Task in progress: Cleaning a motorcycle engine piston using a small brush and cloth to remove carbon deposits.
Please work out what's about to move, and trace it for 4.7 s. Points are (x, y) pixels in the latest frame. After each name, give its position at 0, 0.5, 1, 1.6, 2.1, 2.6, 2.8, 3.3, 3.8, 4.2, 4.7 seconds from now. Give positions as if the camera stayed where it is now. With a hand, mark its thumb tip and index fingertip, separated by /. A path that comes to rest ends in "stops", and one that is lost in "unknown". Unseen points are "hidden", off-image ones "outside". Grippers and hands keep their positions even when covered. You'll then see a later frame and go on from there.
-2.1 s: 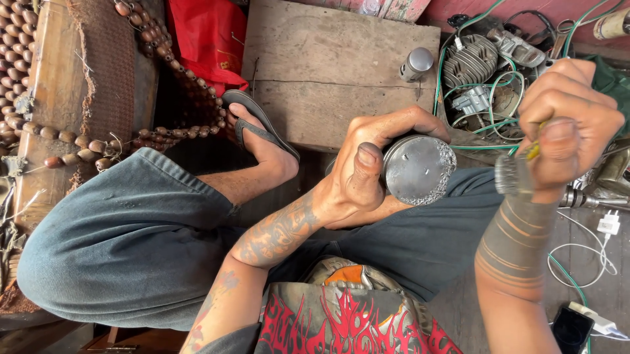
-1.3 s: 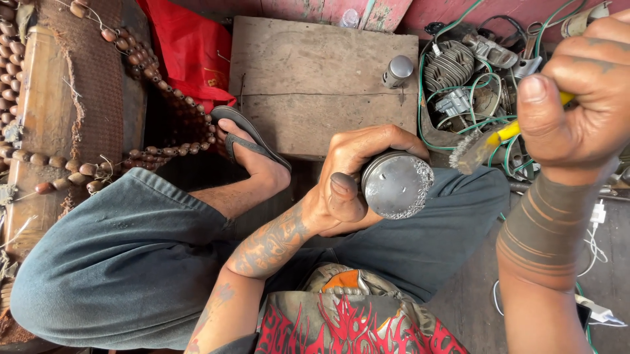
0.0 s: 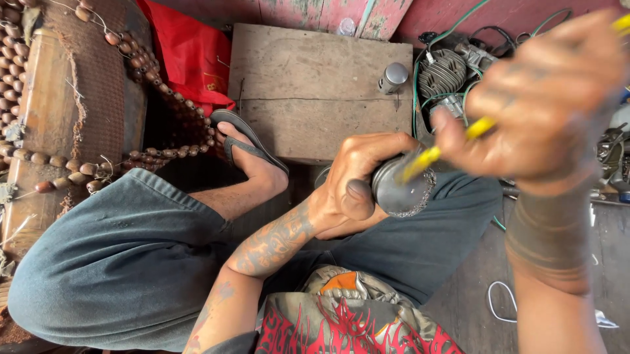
large metal piston with pitted crown: (402, 185) (395, 191) (372, 179) (375, 187) (380, 186) (388, 189) (393, 191) (391, 192) (390, 192) (391, 194) (371, 142)
small wire brush with yellow handle: (487, 123) (502, 153) (502, 199) (446, 231) (450, 239) (456, 240) (456, 241) (454, 244) (446, 243) (445, 245) (476, 223)
left hand: (388, 180)/(414, 169) (339, 181)/(420, 174) (342, 142)/(405, 167) (288, 144)/(412, 170) (298, 147)/(415, 171) (312, 158)/(420, 174) (319, 159)/(423, 176) (314, 164)/(421, 176) (317, 166)/(419, 179) (318, 169)/(420, 181) (311, 78)/(393, 106)
right hand: (439, 91)/(490, 123) (463, 123)/(516, 146) (499, 159)/(506, 157) (409, 223)/(406, 201) (413, 233)/(409, 216) (414, 243)/(415, 222) (414, 242)/(418, 222) (411, 245)/(419, 231) (404, 241)/(414, 228) (402, 244)/(416, 230) (461, 232)/(469, 184)

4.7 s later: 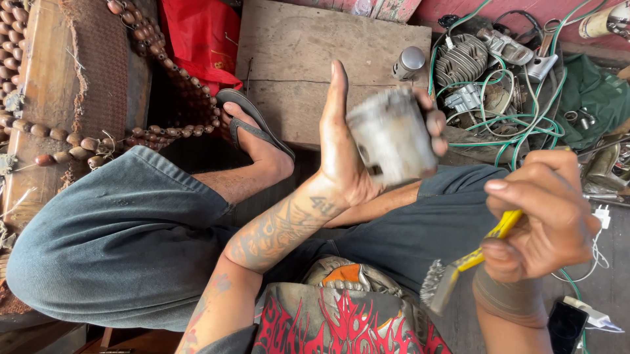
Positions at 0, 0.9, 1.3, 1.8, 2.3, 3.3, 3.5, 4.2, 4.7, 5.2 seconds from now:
large metal piston with pitted crown: (392, 137) (384, 125) (423, 149) (415, 164) (412, 134) (420, 161) (420, 161) (411, 156) (410, 156) (418, 169)
small wire brush with yellow handle: (500, 231) (452, 235) (403, 220) (391, 222) (452, 213) (499, 147) (496, 145) (486, 167) (491, 164) (484, 163)
left hand: (332, 64)/(421, 100) (338, 76)/(443, 83) (405, 90)/(449, 107) (415, 112)/(454, 127) (357, 120)/(430, 121) (431, 205)/(431, 138) (422, 216)/(428, 141) (424, 191)/(427, 139) (424, 178)/(425, 142) (429, 193)/(439, 148)
right hand: (483, 241)/(495, 189) (417, 229)/(427, 200) (390, 192)/(420, 170) (389, 211)/(414, 169) (458, 171)/(450, 164) (481, 96)/(505, 140) (477, 97)/(502, 143) (466, 128)/(484, 160) (468, 123)/(482, 154) (457, 124)/(484, 166)

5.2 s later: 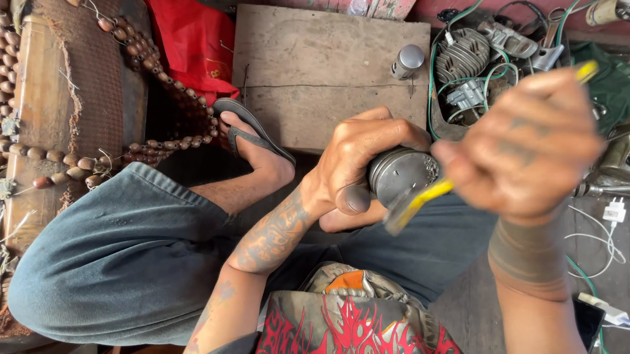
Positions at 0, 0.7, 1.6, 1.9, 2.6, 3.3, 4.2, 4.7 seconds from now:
large metal piston with pitted crown: (403, 178) (399, 181) (398, 193) (396, 194) (399, 200) (402, 201) (392, 196) (394, 178)
small wire brush with yellow handle: (472, 169) (461, 179) (485, 179) (479, 189) (472, 195) (459, 203) (475, 215) (524, 99)
left hand: (415, 202)/(422, 156) (374, 236)/(419, 159) (392, 203)/(416, 172) (374, 195)/(416, 171) (381, 202)/(420, 179) (384, 195)/(422, 176) (370, 176)/(417, 173) (368, 157)/(414, 154)
right hand: (441, 130)/(473, 171) (420, 144)/(453, 182) (499, 122)/(506, 161) (494, 137)/(499, 161) (487, 149)/(492, 171) (418, 173)/(446, 214) (490, 175)/(494, 198) (548, 44)/(561, 97)

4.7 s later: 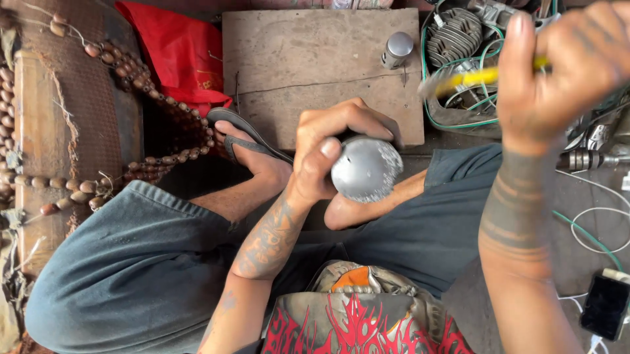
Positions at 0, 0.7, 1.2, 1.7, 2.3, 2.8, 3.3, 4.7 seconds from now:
large metal piston with pitted crown: (366, 169) (327, 102) (337, 105) (347, 87) (343, 92) (340, 95) (319, 96) (333, 114)
small wire brush with yellow handle: (497, 75) (399, 144) (425, 130) (425, 114) (423, 118) (412, 108) (381, 98) (353, 120)
left hand: (336, 151)/(386, 143) (319, 69)/(328, 75) (337, 93)/(329, 83) (358, 93)/(334, 73) (359, 109)/(335, 80) (352, 108)/(336, 78) (339, 110)/(302, 83) (346, 127)/(328, 102)
right hand: (514, 17)/(533, 69) (412, 130)/(391, 151) (426, 116)/(423, 139) (429, 102)/(421, 129) (426, 108)/(410, 127) (407, 116)/(415, 108) (380, 109)/(383, 90) (355, 129)/(338, 110)

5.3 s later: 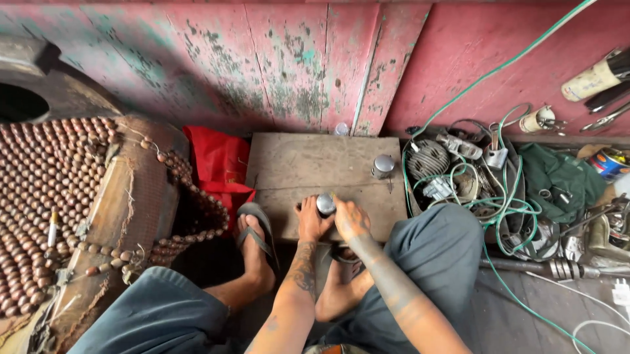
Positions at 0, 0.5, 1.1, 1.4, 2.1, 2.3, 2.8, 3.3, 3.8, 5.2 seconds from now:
large metal piston with pitted crown: (326, 205) (327, 206) (322, 209) (324, 210) (328, 211) (325, 208) (331, 204) (330, 186) (303, 198) (288, 147)
small wire brush with yellow handle: (340, 205) (340, 207) (335, 210) (334, 210) (334, 209) (334, 205) (343, 201) (347, 194) (318, 204) (397, 250)
left hand: (337, 218)/(321, 196) (339, 217)/(324, 197) (332, 222)/(319, 198) (335, 221)/(320, 199) (338, 219)/(322, 201) (337, 214)/(320, 196) (335, 214)/(328, 197) (337, 199)/(330, 190) (306, 216)/(299, 188) (277, 135)/(298, 135)
right hand: (339, 212)/(335, 199) (343, 214)/(337, 202) (337, 215)/(332, 205) (337, 215)/(332, 205) (339, 221)/(330, 202) (339, 218)/(331, 201) (344, 207)/(340, 196) (348, 207)/(346, 198) (310, 207)/(311, 200) (396, 252)/(395, 234)

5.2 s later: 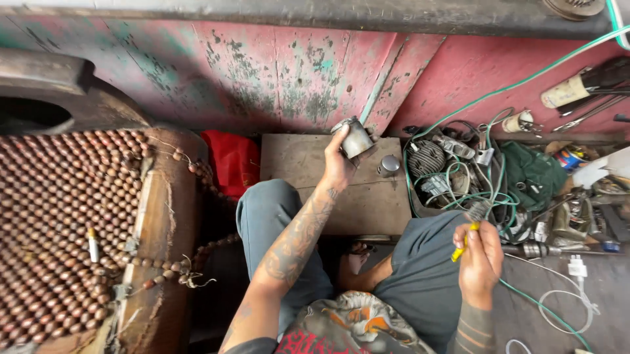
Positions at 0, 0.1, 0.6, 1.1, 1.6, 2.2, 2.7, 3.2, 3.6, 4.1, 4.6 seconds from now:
large metal piston with pitted crown: (353, 139) (351, 139) (346, 143) (345, 149) (347, 157) (361, 158) (368, 168) (362, 176) stops
small wire brush with yellow handle: (471, 232) (472, 241) (602, 236) (397, 154) (394, 134) (404, 132) (408, 148) (400, 161) (403, 160) (400, 158) (394, 168)
left hand: (344, 128)/(362, 127) (339, 127)/(361, 126) (324, 127)/(351, 126) (325, 127)/(348, 127) (331, 131)/(350, 135) (356, 131)/(369, 141) (364, 143)/(378, 148) (361, 151)/(372, 154) (358, 154)/(370, 158) stops
right hand: (471, 234)/(467, 217) (475, 244)/(471, 225) (607, 249)/(591, 226) (386, 150)/(411, 162) (371, 135)/(392, 140) (374, 141)/(394, 143) (383, 153)/(390, 154) (378, 167)/(385, 169) (385, 163)/(392, 165) (376, 164)/(384, 167) (376, 171)/(388, 174)

